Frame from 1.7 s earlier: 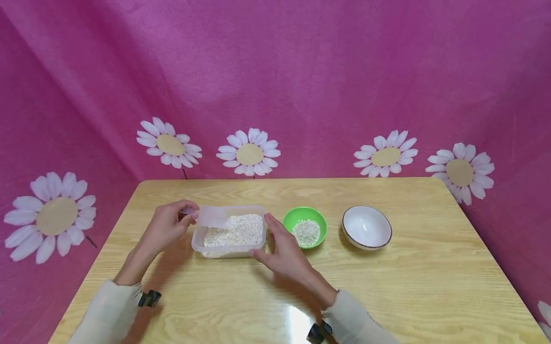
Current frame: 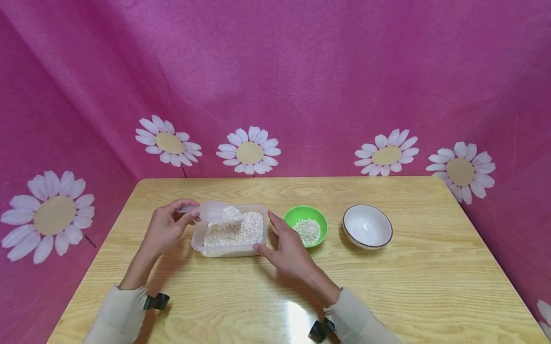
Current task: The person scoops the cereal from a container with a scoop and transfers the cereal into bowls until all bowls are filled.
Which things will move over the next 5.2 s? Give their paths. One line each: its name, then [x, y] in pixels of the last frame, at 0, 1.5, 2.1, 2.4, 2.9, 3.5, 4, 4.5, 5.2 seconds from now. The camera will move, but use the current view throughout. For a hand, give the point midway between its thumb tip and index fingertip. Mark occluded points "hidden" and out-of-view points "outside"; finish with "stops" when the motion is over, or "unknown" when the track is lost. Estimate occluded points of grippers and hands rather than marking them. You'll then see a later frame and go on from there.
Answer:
translucent plastic scoop: [214, 212] [270, 208] [282, 210] [283, 210] [284, 211] [284, 210] [271, 209] [234, 209] [202, 218]
left hand: [206, 208] [262, 204] [276, 204] [278, 204] [280, 205] [279, 204] [262, 203] [229, 206] [194, 213]
right hand: [267, 224] [309, 219] [321, 223] [318, 227] [319, 227] [318, 227] [320, 223] [308, 218] [276, 223]

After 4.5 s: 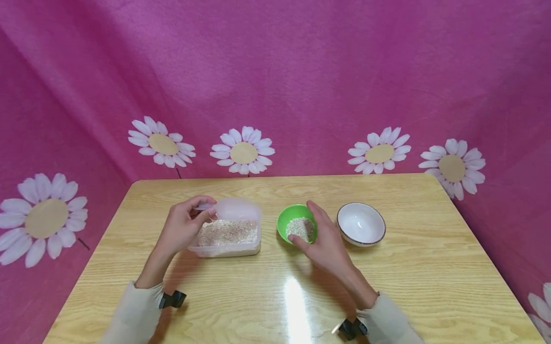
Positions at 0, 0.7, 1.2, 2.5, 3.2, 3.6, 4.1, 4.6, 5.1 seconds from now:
translucent plastic scoop: [228, 209] [196, 218] [191, 220] [208, 226] [207, 214] [223, 212] [250, 209] [269, 209] [278, 210]
left hand: [222, 206] [188, 214] [186, 215] [204, 221] [200, 211] [216, 208] [242, 204] [262, 202] [273, 203]
right hand: [302, 216] [270, 223] [260, 228] [258, 227] [275, 220] [292, 217] [310, 217] [317, 221] [314, 226]

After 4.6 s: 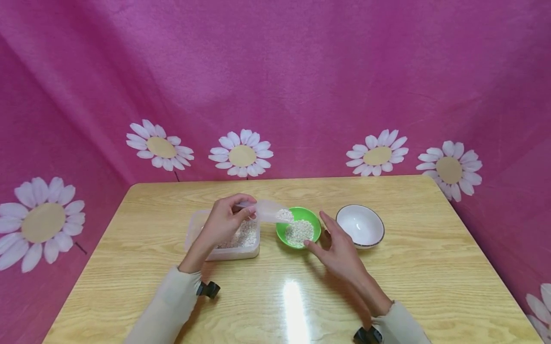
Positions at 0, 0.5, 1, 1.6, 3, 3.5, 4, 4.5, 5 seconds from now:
translucent plastic scoop: [268, 211] [277, 212] [279, 209] [271, 209] [195, 220] [195, 222] [204, 229] [218, 230] [214, 226]
left hand: [261, 204] [272, 205] [276, 201] [264, 202] [187, 214] [192, 215] [202, 223] [215, 224] [208, 222]
right hand: [316, 223] [313, 228] [313, 228] [314, 223] [266, 229] [259, 231] stops

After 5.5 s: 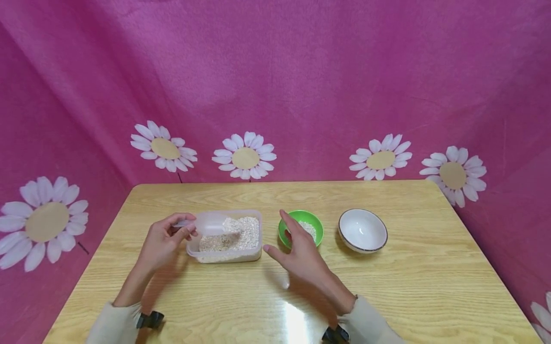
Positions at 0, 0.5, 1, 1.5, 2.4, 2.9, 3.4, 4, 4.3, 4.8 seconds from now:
translucent plastic scoop: [210, 225] [211, 219] [239, 213] [263, 214] [281, 213] [281, 211] [262, 209] [222, 213] [203, 216] [198, 217]
left hand: [203, 221] [204, 216] [229, 210] [255, 208] [277, 205] [276, 204] [253, 203] [213, 209] [196, 212] [193, 212]
right hand: [277, 225] [297, 221] [312, 222] [316, 226] [315, 231] [315, 231] [313, 222] [292, 219] [277, 222] [262, 227]

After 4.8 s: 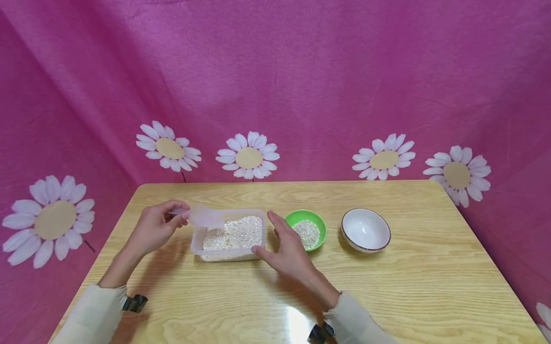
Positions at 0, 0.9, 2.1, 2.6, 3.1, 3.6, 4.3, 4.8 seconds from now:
translucent plastic scoop: [202, 216] [219, 221] [212, 219] [221, 215] [243, 212] [264, 212] [278, 214] [281, 216]
left hand: [197, 211] [217, 217] [204, 216] [212, 212] [234, 208] [255, 207] [272, 209] [276, 209]
right hand: [266, 226] [261, 230] [272, 224] [285, 222] [297, 221] [313, 220] [318, 227] [317, 230]

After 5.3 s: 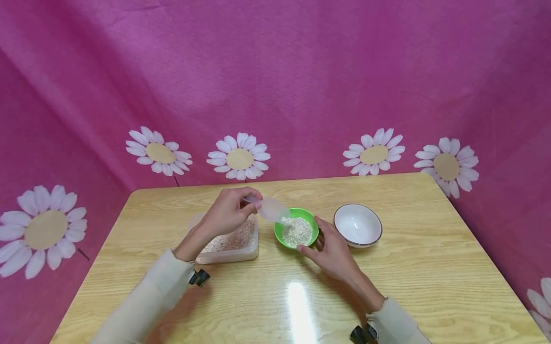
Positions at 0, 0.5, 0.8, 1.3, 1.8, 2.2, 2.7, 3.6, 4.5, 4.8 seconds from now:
translucent plastic scoop: [271, 209] [266, 209] [248, 207] [214, 214] [197, 228] [203, 238] [217, 240] [205, 228] [228, 217] [244, 217]
left hand: [266, 203] [258, 203] [238, 203] [206, 212] [192, 221] [201, 231] [215, 233] [197, 225] [219, 214] [234, 213]
right hand: [310, 228] [311, 226] [310, 219] [288, 219] [261, 230] [254, 234] [255, 232] [263, 228] [289, 221] [299, 222]

